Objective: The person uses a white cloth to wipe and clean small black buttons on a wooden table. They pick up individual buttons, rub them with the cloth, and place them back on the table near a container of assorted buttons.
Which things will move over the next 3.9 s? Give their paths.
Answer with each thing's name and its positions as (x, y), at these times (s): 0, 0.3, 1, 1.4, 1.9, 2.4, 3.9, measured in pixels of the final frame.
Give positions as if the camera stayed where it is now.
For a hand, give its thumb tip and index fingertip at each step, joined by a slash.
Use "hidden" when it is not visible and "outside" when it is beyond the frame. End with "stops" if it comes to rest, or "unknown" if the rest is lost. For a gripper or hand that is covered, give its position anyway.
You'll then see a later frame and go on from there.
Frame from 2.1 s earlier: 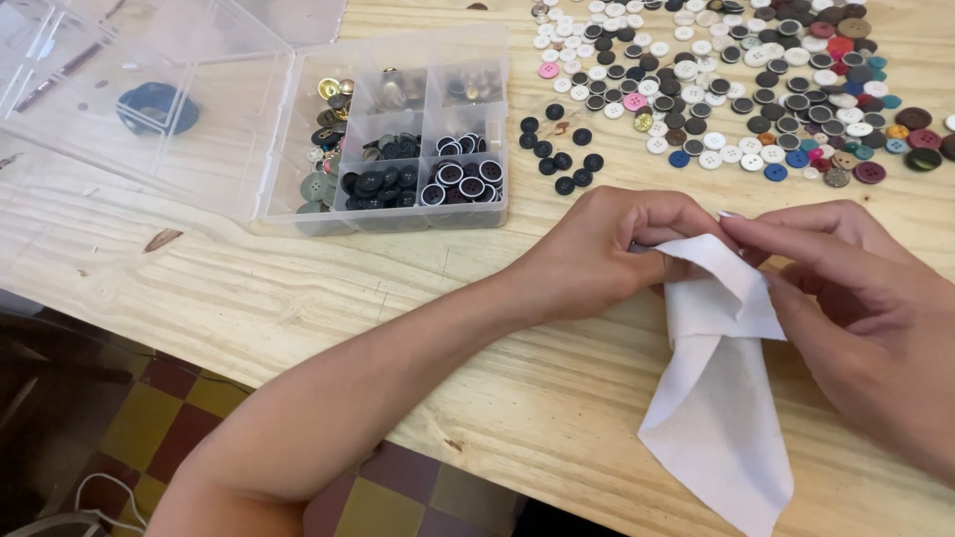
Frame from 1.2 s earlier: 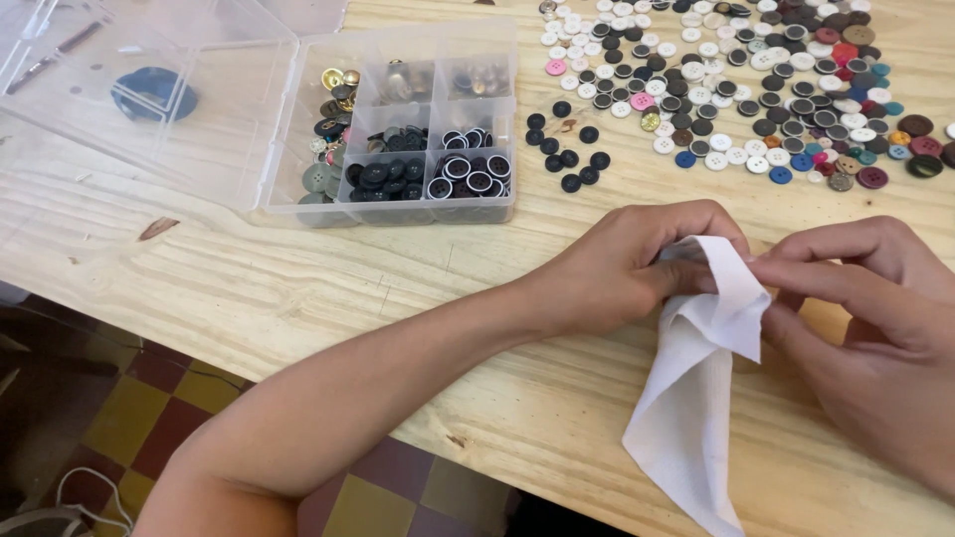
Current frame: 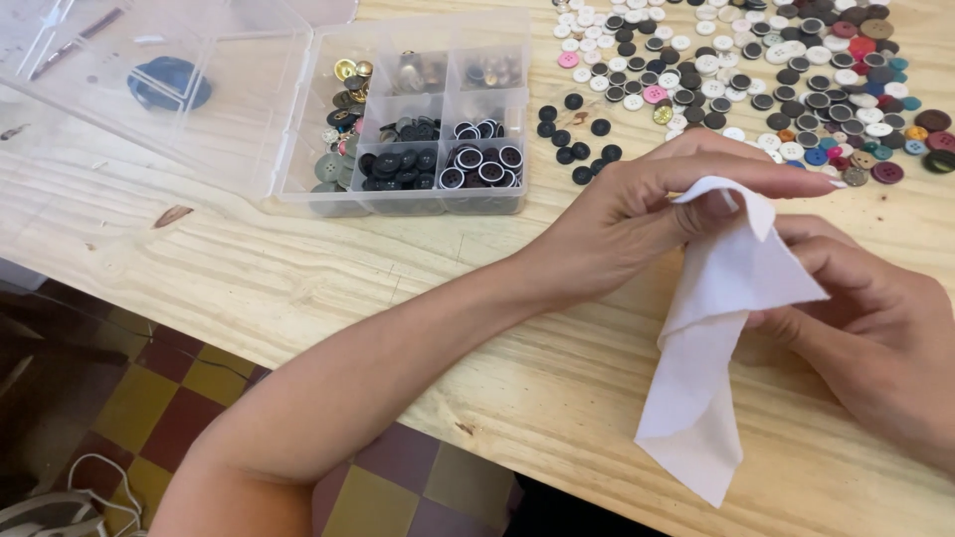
white cloth: (716, 321) (725, 322) (714, 340) (721, 351) (766, 331) (716, 301) (721, 315)
left hand: (729, 193)/(805, 187) (725, 197)/(800, 202) (711, 295)/(720, 254) (728, 228)/(728, 258) (745, 275)/(729, 275) (722, 246)/(738, 254) (669, 262)/(717, 281)
right hand: (750, 311)/(747, 298) (738, 322)/(736, 308) (750, 301)/(754, 286) (755, 278)/(756, 272) (769, 295)/(773, 271) (724, 335)/(696, 292) (778, 284)/(724, 237)

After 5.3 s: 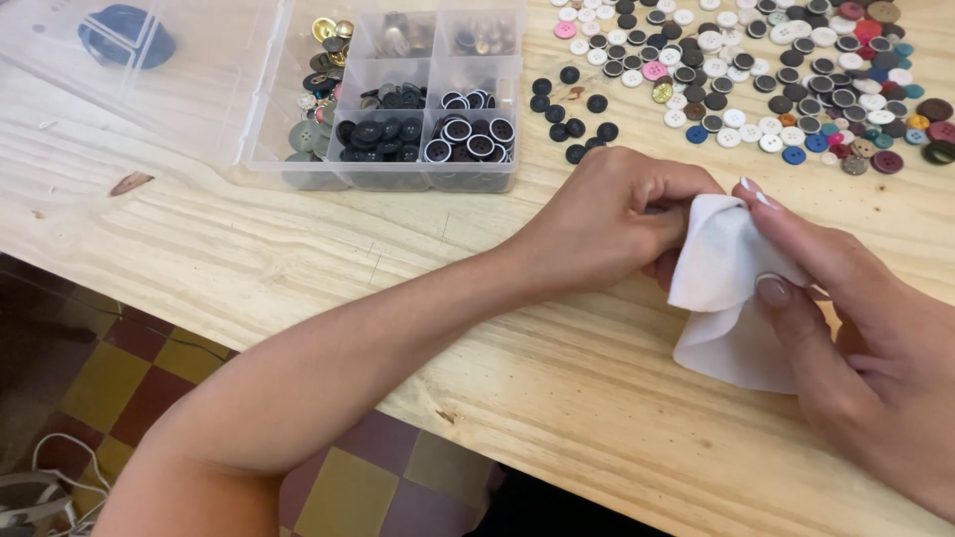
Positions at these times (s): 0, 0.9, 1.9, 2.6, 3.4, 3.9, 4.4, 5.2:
white cloth: (727, 291) (718, 305) (711, 313) (717, 319) (723, 311) (764, 316) (731, 304) (728, 286)
left hand: (682, 223)/(740, 238) (714, 236)/(715, 246) (688, 236)/(726, 261) (708, 238)/(734, 263) (688, 240)/(736, 253) (739, 240)/(753, 251) (719, 217)/(732, 239) (709, 221)/(735, 244)
right hand: (776, 287)/(749, 196) (771, 287)/(735, 207) (757, 295)/(734, 207) (761, 295)/(732, 198) (769, 279)/(740, 215) (795, 272)/(786, 247) (772, 261)/(788, 225) (779, 246)/(784, 207)

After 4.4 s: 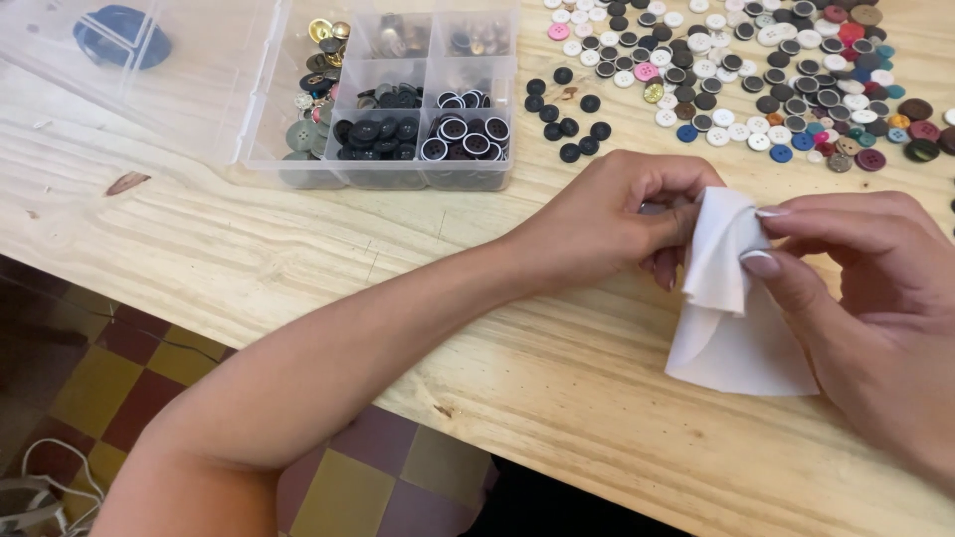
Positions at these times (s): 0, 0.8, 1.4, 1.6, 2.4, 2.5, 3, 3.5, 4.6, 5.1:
white cloth: (727, 298) (723, 281) (721, 278) (714, 279) (736, 282) (739, 283) (744, 325) (739, 257) (665, 246) (676, 271)
small black button: hidden hidden hidden hidden hidden hidden (814, 246) (783, 257) (729, 314) (709, 336)
left hand: (714, 213)/(727, 235) (704, 217)/(730, 239) (701, 214)/(722, 228) (710, 222)/(729, 230) (729, 214)/(738, 193) (726, 218)/(724, 213) (701, 256)/(755, 260) (736, 197)/(780, 206) (750, 184)/(756, 138) (763, 263)/(829, 161)
right hand: (766, 256)/(781, 220) (773, 242)/(777, 203) (780, 237)/(762, 211) (754, 256)/(762, 216) (780, 235)/(787, 217) (781, 236)/(787, 209) (834, 250)/(834, 238) (810, 269)/(813, 251) (755, 314)/(743, 311) (734, 342)/(733, 327)

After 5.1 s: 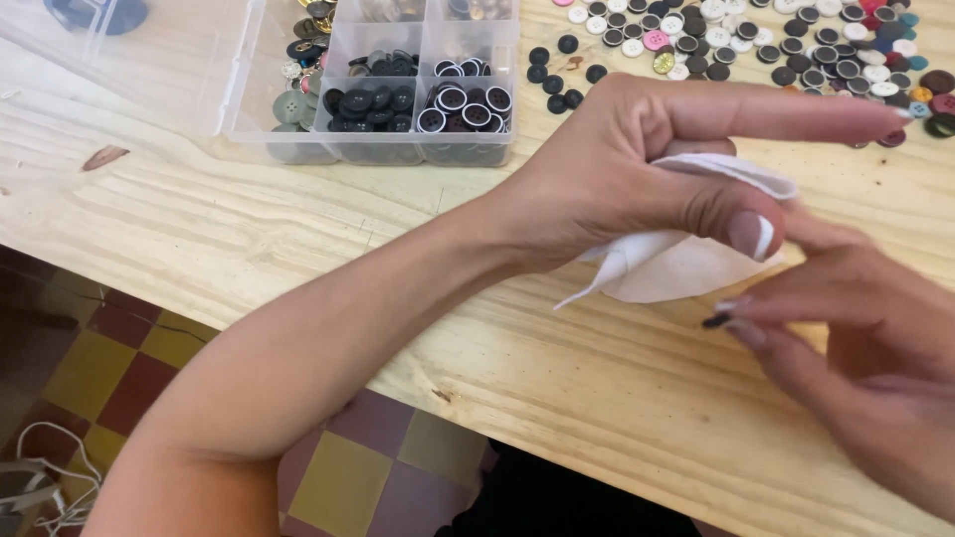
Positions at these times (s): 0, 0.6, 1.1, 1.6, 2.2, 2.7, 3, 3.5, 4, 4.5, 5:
white cloth: (689, 251) (667, 210) (694, 236) (704, 228) (699, 272) (691, 239) (686, 248) (678, 250) stops
small black button: (718, 319) (770, 236) (771, 226) (777, 211) (762, 251) (755, 230) (750, 216) (736, 224) hidden hidden hidden
left hand: (785, 241)/(861, 130) (646, 96)/(672, 104) (703, 217)/(660, 154) (708, 172)/(689, 137) (684, 213)/(736, 186) (740, 182)/(700, 188) (730, 218)/(760, 164) (737, 246)/(733, 200) (749, 243)/(753, 198) (756, 246)/(755, 184) (747, 241)/(777, 179)
right hand: (744, 325)/(744, 309) (785, 243)/(810, 224) (784, 231)/(804, 212) (789, 215)/(812, 192) (765, 244)/(782, 235) (774, 225)/(795, 215) (765, 213)/(777, 199) (743, 227)/(746, 237) (745, 233)/(764, 224) (752, 226)/(765, 230) (752, 231)/(752, 214)

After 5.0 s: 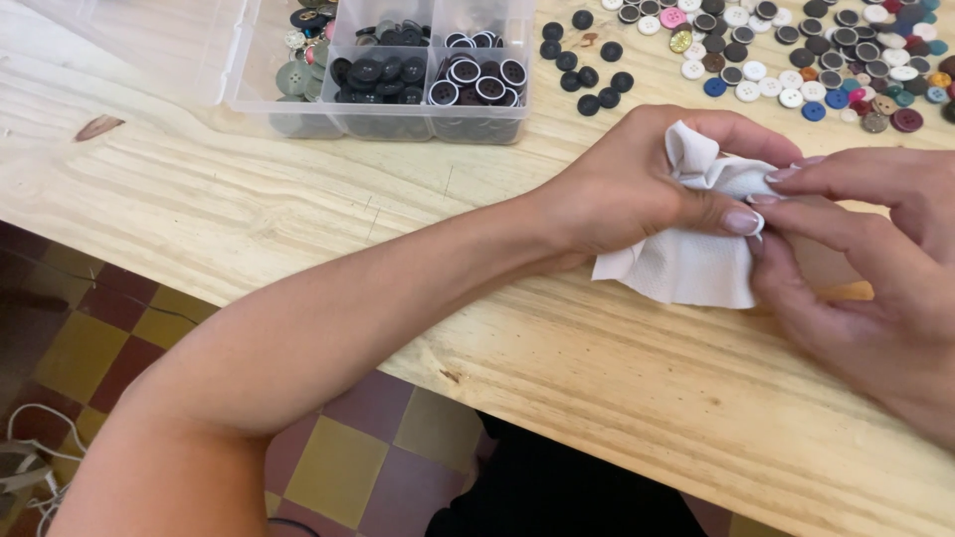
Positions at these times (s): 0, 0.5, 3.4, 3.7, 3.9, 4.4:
white cloth: (691, 242) (692, 249) hidden (730, 245) (703, 240) (695, 258)
small black button: hidden hidden hidden (838, 295) (752, 228) (742, 225)
left hand: (762, 226)/(795, 163) (768, 250)/(787, 167) unknown
right hand: (767, 216)/(769, 198) (759, 220)/(767, 224) outside (847, 312)/(841, 305) (773, 232)/(774, 220) (739, 244)/(753, 232)

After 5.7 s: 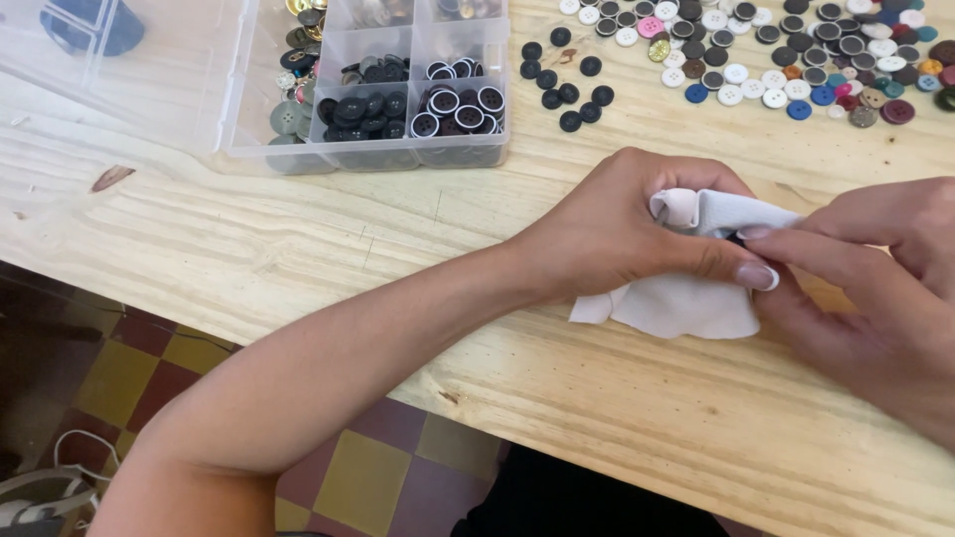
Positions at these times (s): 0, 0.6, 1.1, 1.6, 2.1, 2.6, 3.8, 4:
white cloth: (692, 283) (696, 295) (704, 304) (701, 292) (694, 285) (693, 296) (692, 307) (700, 301)
small black button: (737, 239) (740, 249) (750, 251) (751, 244) (756, 243) hidden (736, 255) (766, 245)
left hand: (766, 276)/(754, 246) (769, 291)/(768, 260) (762, 277)/(786, 256) (782, 289)/(754, 253) (770, 277)/(735, 250) (776, 297)/(750, 264) (775, 317)/(744, 254) (754, 271)/(794, 234)
right hand: (748, 258)/(751, 234) (739, 269)/(752, 250) (764, 253)/(763, 270) (758, 265)/(772, 244) (756, 256)/(765, 242) (756, 270)/(764, 240) (758, 271)/(774, 248) (793, 254)/(792, 237)

